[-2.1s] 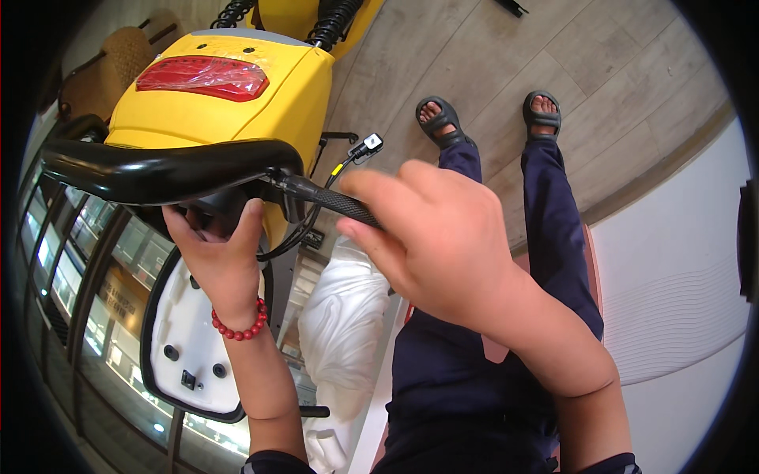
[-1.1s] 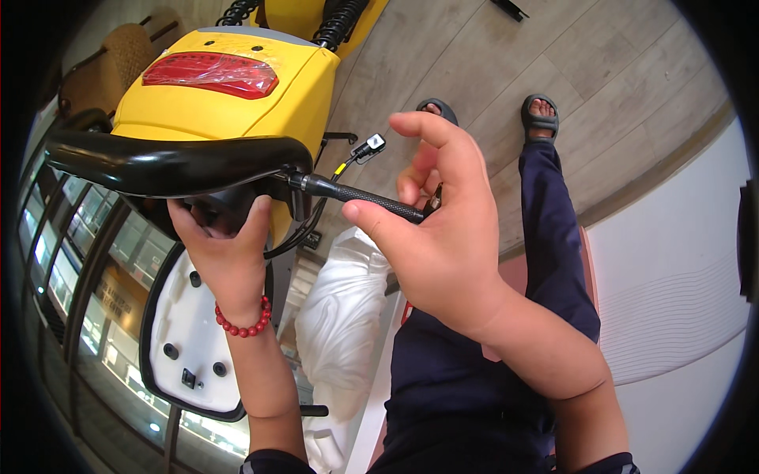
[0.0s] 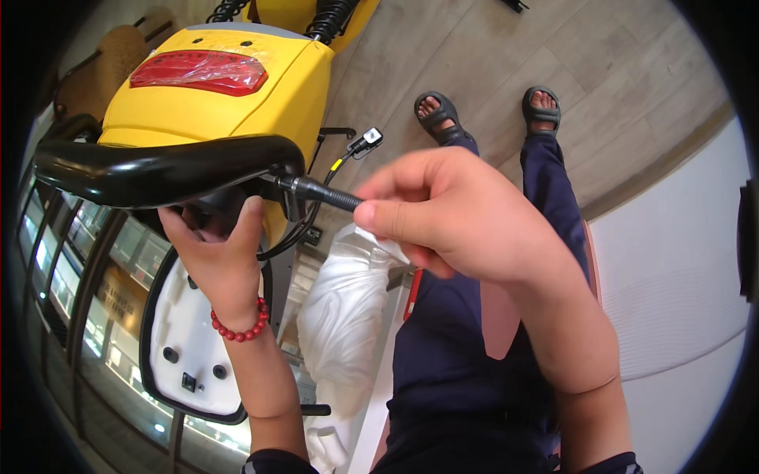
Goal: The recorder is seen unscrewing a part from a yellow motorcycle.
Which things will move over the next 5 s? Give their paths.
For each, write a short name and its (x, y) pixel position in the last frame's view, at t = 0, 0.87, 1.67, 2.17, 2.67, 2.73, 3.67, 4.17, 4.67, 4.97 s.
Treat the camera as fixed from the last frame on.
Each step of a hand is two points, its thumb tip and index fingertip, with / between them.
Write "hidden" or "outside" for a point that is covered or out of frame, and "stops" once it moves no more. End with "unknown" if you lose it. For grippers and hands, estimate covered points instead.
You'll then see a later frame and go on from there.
right hand: (365, 206)/(371, 202) (389, 206)/(383, 173) (391, 215)/(363, 173) (387, 199)/(347, 190) (372, 221)/(369, 187) (375, 219)/(373, 181) (380, 203)/(374, 123) (376, 222)/(350, 197) (401, 211)/(364, 179) (396, 211)/(364, 192)

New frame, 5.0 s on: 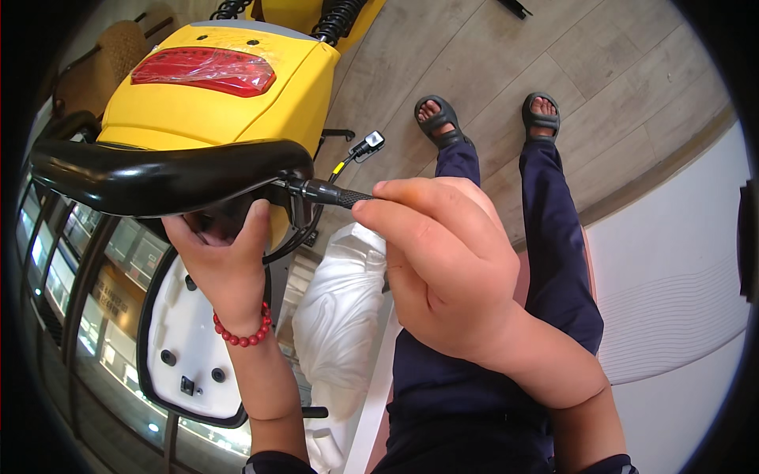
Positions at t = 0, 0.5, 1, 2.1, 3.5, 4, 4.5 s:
black screwdriver: (349, 198) (355, 206) (354, 203) (363, 200) (357, 206) (363, 202) (375, 203)
right hand: (406, 222)/(376, 202) (400, 208)/(382, 180) (389, 224)/(394, 181) (391, 228)/(394, 206) (388, 227)/(392, 192) (398, 219)/(384, 188) (414, 224)/(396, 195)

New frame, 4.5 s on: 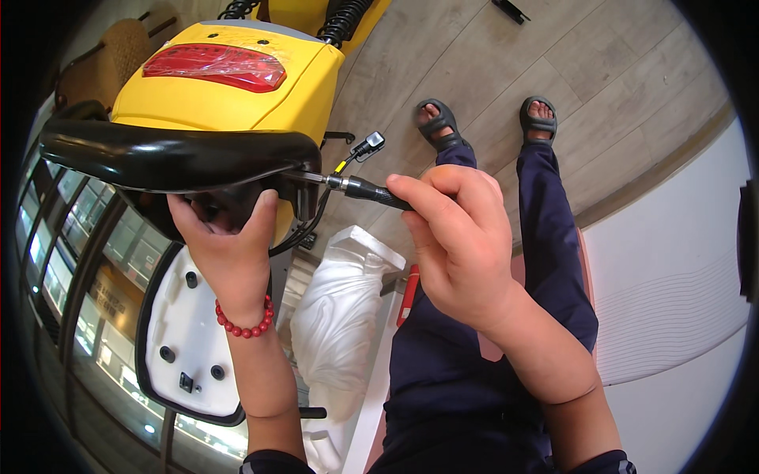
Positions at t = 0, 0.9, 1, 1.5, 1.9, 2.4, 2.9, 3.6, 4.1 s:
black screwdriver: (379, 194) (535, 296) (559, 298) (644, 272) (684, 223) (618, 63) hidden hidden hidden
small black screw: hidden (426, 282) (476, 302) (525, 294) (582, 176) outside hidden hidden hidden
left hand: (263, 190)/(191, 160) (382, 345)/(371, 220) (461, 333)/(458, 264) (515, 298)/(519, 276) (622, 270)/(628, 264) (583, 65)/(569, 61) unknown
right hand: (416, 217)/(400, 186) (567, 302)/(575, 289) (588, 305)/(596, 292) (654, 297)/(660, 271) (683, 288)/(671, 241) (628, 114)/(612, 79) unknown

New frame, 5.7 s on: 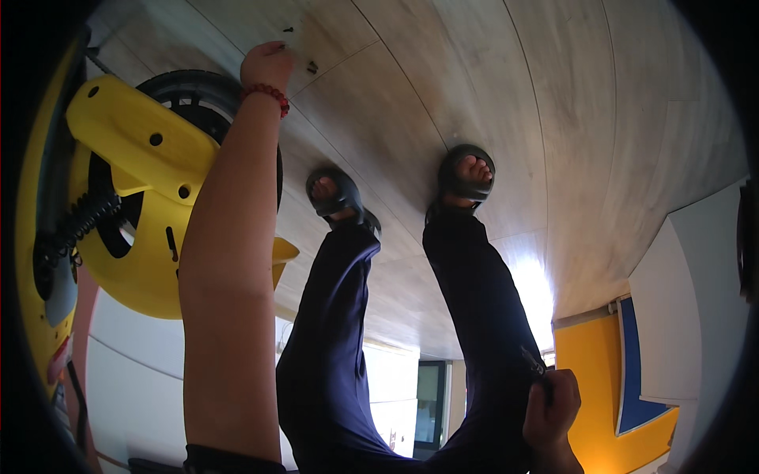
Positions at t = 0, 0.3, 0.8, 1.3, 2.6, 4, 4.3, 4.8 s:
black screwdriver: (538, 372) (545, 372) (544, 373) (544, 376) (477, 331) hidden hidden hidden
left hand: (289, 51)/(288, 44) (284, 43)/(276, 38) (279, 43)/(275, 38) (285, 36)/(280, 30) (324, 373)/(327, 364) (50, 333)/(44, 318) unknown
right hand: (541, 386)/(545, 381) (543, 386)/(548, 380) (544, 390)/(549, 382) (542, 391)/(548, 384) (484, 345)/(493, 339) unknown

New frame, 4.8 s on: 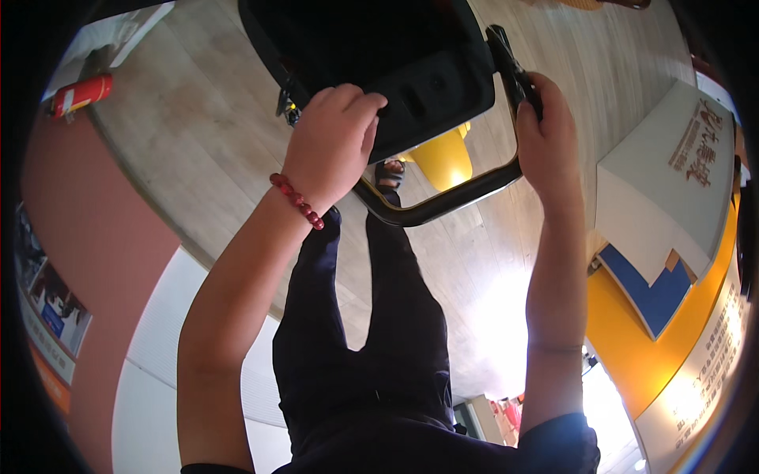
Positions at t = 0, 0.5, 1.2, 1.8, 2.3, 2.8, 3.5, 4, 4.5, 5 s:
black screwdriver: (527, 88) (507, 123) (528, 159) (530, 191) (525, 200) (535, 177) outside (471, 1) outside outside
black storage bucket with hinged seat: (362, 50) (362, 50) (362, 50) (362, 50) (362, 50) (362, 50) (369, 49) (376, 50) (372, 50) (380, 45)
left hand: (371, 115)/(378, 99) (405, 90)/(415, 82) (422, 86)/(418, 83) (414, 104)/(416, 84) (417, 93)/(407, 93) (410, 104)/(403, 93) (300, 55)/(273, 67) (293, 66)/(273, 73) (286, 69)/(267, 75) (275, 44)/(260, 43)
right hand: (528, 103)/(527, 76) (532, 142)/(527, 120) (547, 184)/(545, 166) (545, 215)/(548, 200) (540, 226)/(545, 210) (547, 205)/(550, 180) outside (470, 11)/(480, 14) (474, 15)/(484, 17) outside/(515, 2)

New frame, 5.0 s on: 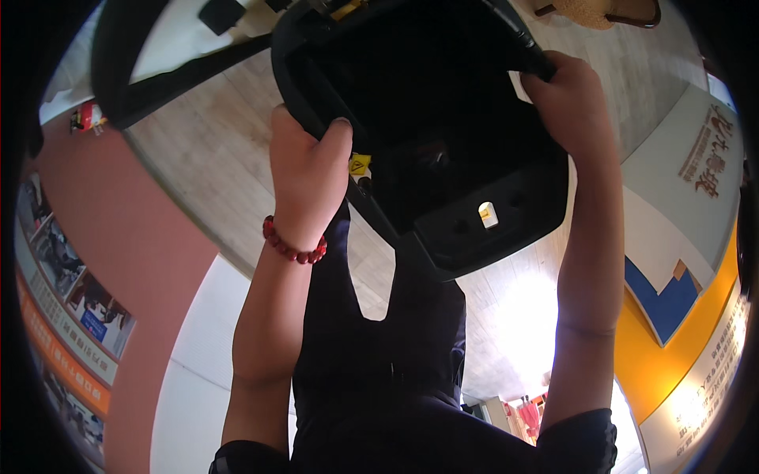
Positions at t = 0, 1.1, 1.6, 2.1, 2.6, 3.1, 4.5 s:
black screwdriver: (536, 56) (663, 127) (660, 104) (633, 101) (629, 113) (602, 109) (593, 128)
black storage bucket with hinged seat: (425, 121) (552, 144) (541, 122) (508, 141) (488, 153) (438, 173) (442, 162)
left hand: (345, 122)/(326, 111) (408, 276)/(400, 196) (415, 231)/(420, 220) (366, 225)/(375, 217) (390, 247)/(406, 224) (359, 243)/(369, 231) (332, 227)/(341, 216)
right hand: (528, 77)/(532, 72) (631, 131)/(632, 131) (631, 119)/(630, 122) (606, 113)/(610, 116) (607, 121)/(605, 117) (586, 125)/(585, 110) (570, 138)/(573, 127)

